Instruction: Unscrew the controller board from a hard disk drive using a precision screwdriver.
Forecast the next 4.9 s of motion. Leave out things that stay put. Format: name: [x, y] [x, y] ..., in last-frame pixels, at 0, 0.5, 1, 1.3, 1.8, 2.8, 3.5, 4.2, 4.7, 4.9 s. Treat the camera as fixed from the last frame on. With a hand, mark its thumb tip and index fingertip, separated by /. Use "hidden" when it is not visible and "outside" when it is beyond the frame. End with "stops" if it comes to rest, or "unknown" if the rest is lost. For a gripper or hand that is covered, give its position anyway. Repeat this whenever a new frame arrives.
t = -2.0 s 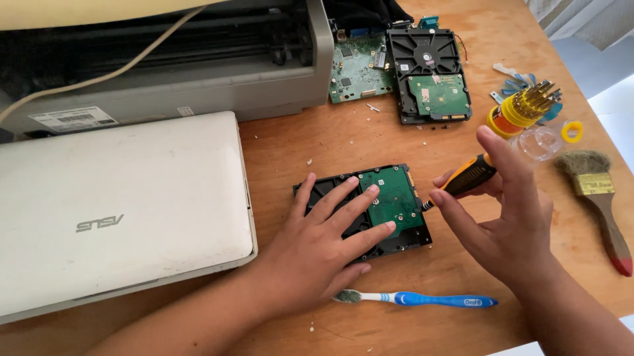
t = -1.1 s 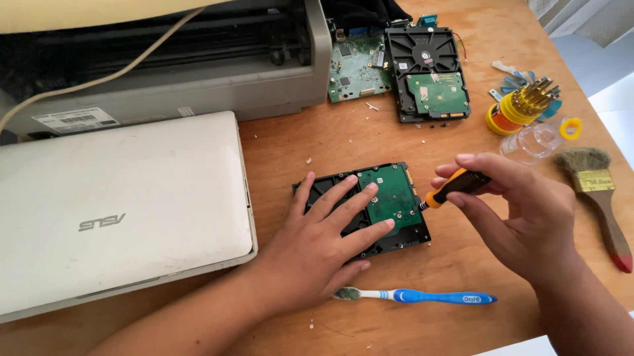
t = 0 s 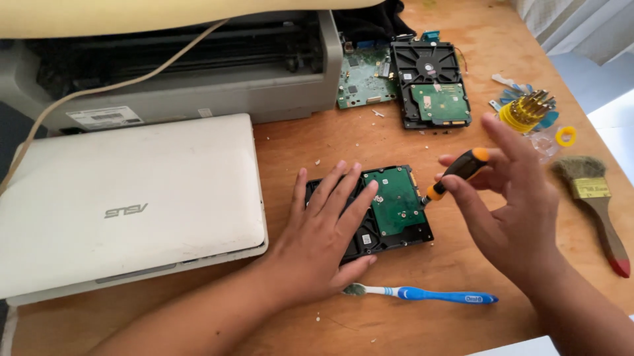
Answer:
black and orange precision screwdriver: [456, 174] [408, 164] [407, 168] [406, 169] [408, 171] [409, 181] [406, 194] [419, 175] [412, 180] [411, 183]
left hand: [374, 259]/[375, 186] [370, 264]/[381, 220] stops
right hand: [448, 178]/[489, 121] [410, 165]/[421, 123] [409, 173]/[419, 138] [407, 175]/[419, 139] [411, 176]/[421, 139] [396, 190]/[418, 159] [376, 183]/[395, 182] [389, 187]/[414, 137] [408, 183]/[414, 164] [400, 185]/[412, 169]

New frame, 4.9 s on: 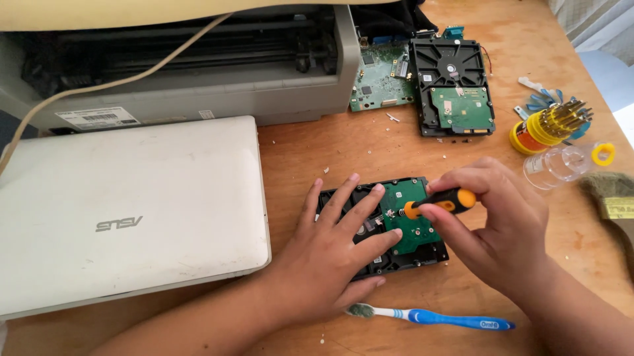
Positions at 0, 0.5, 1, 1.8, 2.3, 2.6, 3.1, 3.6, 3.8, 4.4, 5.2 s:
black and orange precision screwdriver: [437, 204] [450, 176] [475, 155] [468, 157] [467, 159] [469, 159] [461, 160] [456, 158] [463, 155] [461, 160] [433, 172]
left hand: [381, 282]/[398, 235] [386, 283]/[394, 197] [383, 282]/[397, 223] stops
right hand: [424, 204]/[439, 187] [437, 185]/[451, 129] [465, 151]/[497, 106] [452, 162]/[481, 111] [471, 151]/[471, 129] [464, 144]/[473, 142] [462, 154]/[474, 130] [478, 157]/[471, 129] [475, 149]/[481, 127] [457, 157]/[481, 137] [429, 183]/[452, 143]

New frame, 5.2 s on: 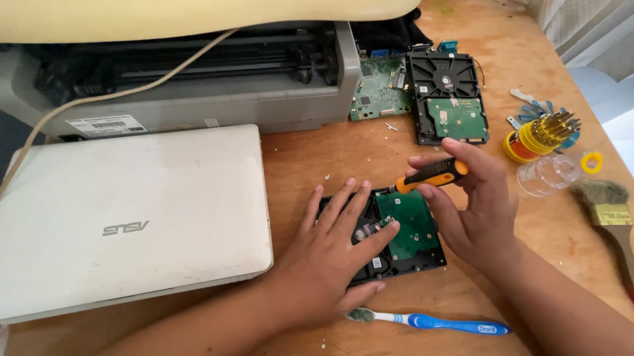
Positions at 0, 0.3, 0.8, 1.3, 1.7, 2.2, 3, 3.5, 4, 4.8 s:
black and orange precision screwdriver: [430, 176] [425, 175] [410, 174] [418, 174] [409, 184] [417, 168] [412, 186] [410, 188] [412, 186] [428, 198]
left hand: [384, 285]/[395, 227] [383, 285]/[396, 226] [383, 287]/[394, 229] [383, 288]/[394, 232] [383, 288]/[395, 231] [398, 270]/[389, 197] [418, 202]/[429, 104] [425, 215]/[418, 99] [419, 202]/[400, 95] [370, 265]/[367, 209]
right hand: [426, 187]/[448, 149] [423, 185]/[441, 148] [427, 171]/[419, 144] [410, 168]/[427, 154] [402, 189]/[414, 158] [435, 168]/[439, 133] [432, 193]/[427, 174] [430, 190]/[431, 172] [423, 193]/[434, 168] [425, 206]/[430, 168]

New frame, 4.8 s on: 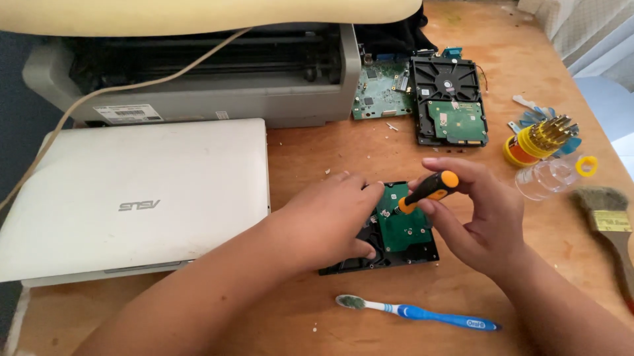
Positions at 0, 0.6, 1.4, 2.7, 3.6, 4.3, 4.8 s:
black and orange precision screwdriver: [427, 192] [422, 193] [412, 199] [420, 200] [461, 187] [441, 194] [436, 193]
left hand: [372, 258]/[371, 204] [370, 257]/[368, 206] [371, 254]/[377, 180] [431, 215]/[414, 197] [401, 261]/[404, 177] [385, 270]/[396, 196] [385, 271]/[395, 196]
right hand: [424, 200]/[430, 163] [419, 201]/[423, 164] [433, 202]/[426, 178] [426, 205]/[434, 183] [469, 189]/[471, 160] [441, 194]/[442, 166] [435, 195]/[437, 167]

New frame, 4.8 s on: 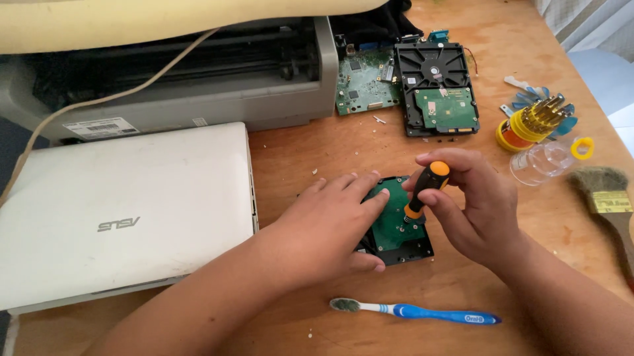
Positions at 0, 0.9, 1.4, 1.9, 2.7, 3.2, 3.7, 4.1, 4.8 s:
black and orange precision screwdriver: [426, 189] [427, 209] [432, 211] [442, 197] [445, 197] [446, 196] [440, 199] [439, 198] [446, 207]
left hand: [379, 271]/[386, 192] [442, 226]/[417, 212] [436, 229]/[422, 205] [410, 270]/[410, 169] [391, 273]/[398, 199] [391, 274]/[398, 198] [434, 257]/[425, 177] [444, 217]/[422, 109] [447, 226]/[422, 114]
right hand: [424, 190]/[426, 161] [432, 220]/[432, 192] [440, 227]/[432, 188] [449, 207]/[468, 161] [442, 202]/[452, 175] [442, 200]/[454, 173] [450, 208]/[450, 179] [451, 207]/[444, 174] [440, 223]/[444, 187]

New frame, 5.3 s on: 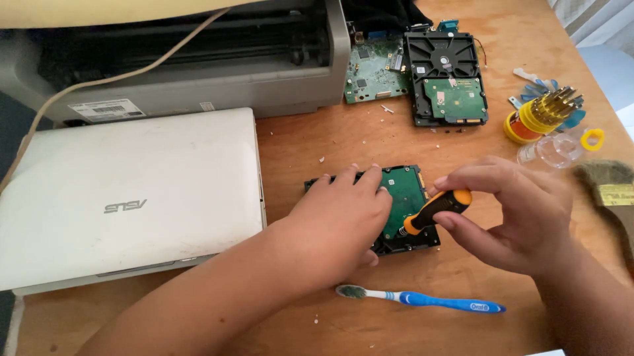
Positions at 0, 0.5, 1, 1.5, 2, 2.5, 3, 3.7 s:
black and orange precision screwdriver: [433, 213] [427, 214] [424, 213] [428, 216] [420, 222] [419, 224] [438, 217] [418, 215]
left hand: [370, 265]/[375, 206] [370, 266]/[375, 206] [371, 265]/[376, 204] [430, 235]/[410, 211] [421, 243]/[402, 224] [427, 244]/[392, 229] [366, 276]/[368, 204] [369, 272]/[370, 200]
right hand: [438, 213]/[448, 183] [431, 214]/[440, 188] [424, 229]/[439, 181] [413, 231]/[442, 194] [427, 241]/[437, 205] [419, 243]/[432, 206] [432, 234]/[467, 189] [410, 230]/[435, 190]

